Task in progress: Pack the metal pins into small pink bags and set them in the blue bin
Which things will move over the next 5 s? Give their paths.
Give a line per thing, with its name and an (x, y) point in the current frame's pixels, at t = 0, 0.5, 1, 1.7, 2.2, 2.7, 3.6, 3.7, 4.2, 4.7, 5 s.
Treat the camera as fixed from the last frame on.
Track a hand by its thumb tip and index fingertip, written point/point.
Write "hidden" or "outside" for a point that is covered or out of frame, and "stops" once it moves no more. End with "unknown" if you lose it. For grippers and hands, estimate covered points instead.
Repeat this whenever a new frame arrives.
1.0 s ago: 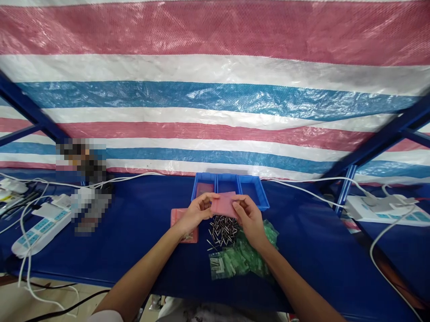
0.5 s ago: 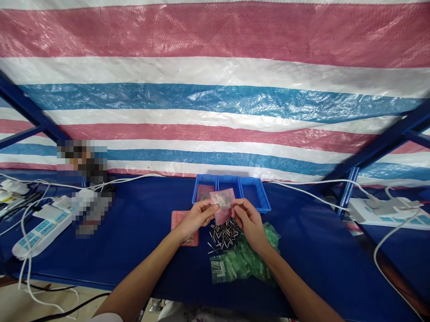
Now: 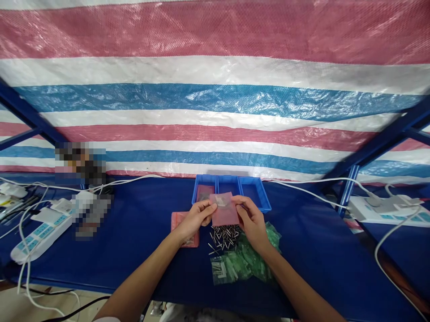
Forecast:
small pink bag: (224, 208) (225, 210) (227, 210) (224, 204) (224, 204) (221, 206) (203, 191) (202, 191) (206, 193) stops
left hand: (217, 205)/(214, 213) (217, 204)/(215, 215) (218, 206)/(213, 213) (217, 213)/(217, 197) (220, 211)/(221, 199) (213, 202)/(209, 208) (197, 190)/(194, 180) (197, 190)/(196, 180) (201, 190)/(205, 188) (202, 195)/(206, 190) (202, 195)/(205, 192)
right hand: (237, 205)/(232, 201) (235, 207)/(233, 206) (236, 204)/(241, 206) (234, 208)/(231, 201) (233, 207)/(234, 209) stops

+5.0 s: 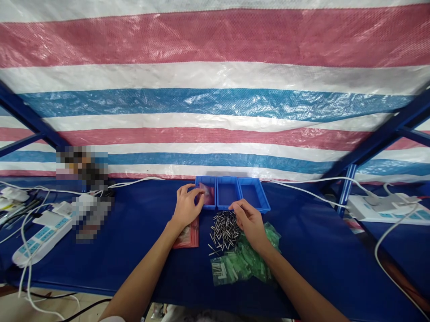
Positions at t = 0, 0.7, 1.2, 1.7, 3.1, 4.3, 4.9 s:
left hand: (202, 196)/(205, 193) (205, 196)/(207, 198) (208, 198)/(207, 203) (210, 200)/(207, 205) (217, 210)/(211, 201) (217, 209)/(215, 199) (216, 210)/(218, 196)
right hand: (235, 205)/(230, 210) (235, 205)/(230, 210) (235, 204)/(230, 210) (235, 204)/(231, 211) (234, 203)/(232, 196) (225, 211)/(220, 204) (225, 211)/(220, 204)

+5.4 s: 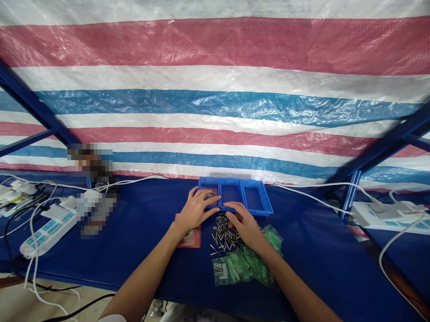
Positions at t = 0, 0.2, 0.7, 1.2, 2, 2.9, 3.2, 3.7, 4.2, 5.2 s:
small pink bag: (188, 233) (188, 233) (188, 233) (188, 233) (188, 233) (188, 233) (188, 233) (188, 233) (188, 233) (184, 219)
left hand: (219, 209)/(222, 197) (219, 209)/(222, 197) (219, 209)/(222, 197) (219, 210)/(221, 197) (219, 209)/(221, 197) (219, 209)/(221, 197) (219, 209)/(220, 196) (198, 220)/(200, 203) (188, 246)/(191, 229) (174, 211)/(178, 212)

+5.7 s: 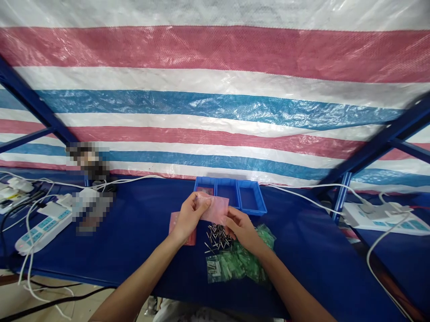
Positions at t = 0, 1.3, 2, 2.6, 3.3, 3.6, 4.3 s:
small pink bag: (214, 208) (221, 210) (222, 211) (223, 210) (225, 209) (224, 209) (223, 202)
left hand: (211, 200)/(208, 199) (219, 211)/(214, 216) (219, 211)/(216, 216) (219, 213)/(216, 217) (221, 214)/(218, 218) (222, 216)/(220, 218) (216, 209)/(212, 204)
right hand: (221, 215)/(220, 220) (224, 211)/(221, 208) (224, 212)/(220, 204) (223, 212)/(220, 207) (224, 212)/(221, 208) (224, 212)/(222, 208) (233, 207)/(231, 206)

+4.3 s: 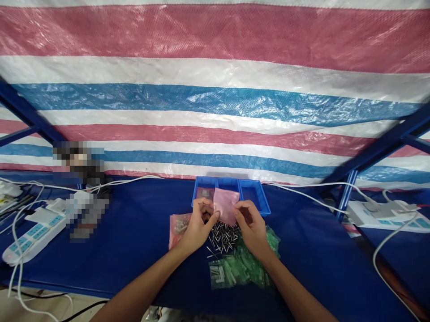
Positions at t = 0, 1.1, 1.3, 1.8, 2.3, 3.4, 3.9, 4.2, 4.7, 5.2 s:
small pink bag: (226, 206) (223, 208) (225, 209) (222, 212) (218, 215) (224, 203) (222, 210) stops
left hand: (218, 213)/(214, 207) (211, 207)/(215, 202) (213, 209)/(217, 201) (214, 208)/(213, 217) (211, 206)/(210, 216) (211, 209)/(216, 201) (215, 213)/(217, 205) (216, 213)/(218, 208) (216, 211)/(217, 212) (216, 211)/(217, 213)
right hand: (236, 211)/(234, 209) (235, 210)/(228, 204) (233, 211)/(230, 205) (232, 212)/(232, 219) (238, 217)/(225, 215) (237, 211)/(226, 209) (237, 210)/(228, 212) (239, 211)/(229, 205) (232, 209)/(228, 209) (233, 209)/(230, 210)

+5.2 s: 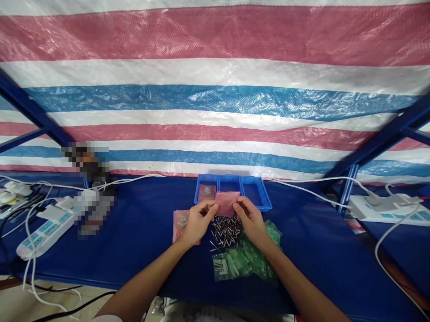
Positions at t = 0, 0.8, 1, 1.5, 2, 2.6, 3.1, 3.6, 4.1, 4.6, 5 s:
left hand: (218, 205)/(219, 207) (219, 205)/(219, 210) (219, 205)/(219, 210) (219, 205)/(219, 212) (215, 205)/(217, 219) (215, 204)/(220, 203) (215, 204)/(219, 201) (215, 204)/(219, 200) (214, 204)/(219, 200) (218, 206)/(220, 201) (217, 204)/(216, 211)
right hand: (234, 203)/(231, 205) (234, 204)/(231, 203) (234, 203)/(232, 200) (237, 201)/(238, 191) (241, 199)/(234, 202) (238, 201)/(234, 204) (236, 202)/(232, 205) (236, 202)/(232, 205) (236, 201)/(234, 200) stops

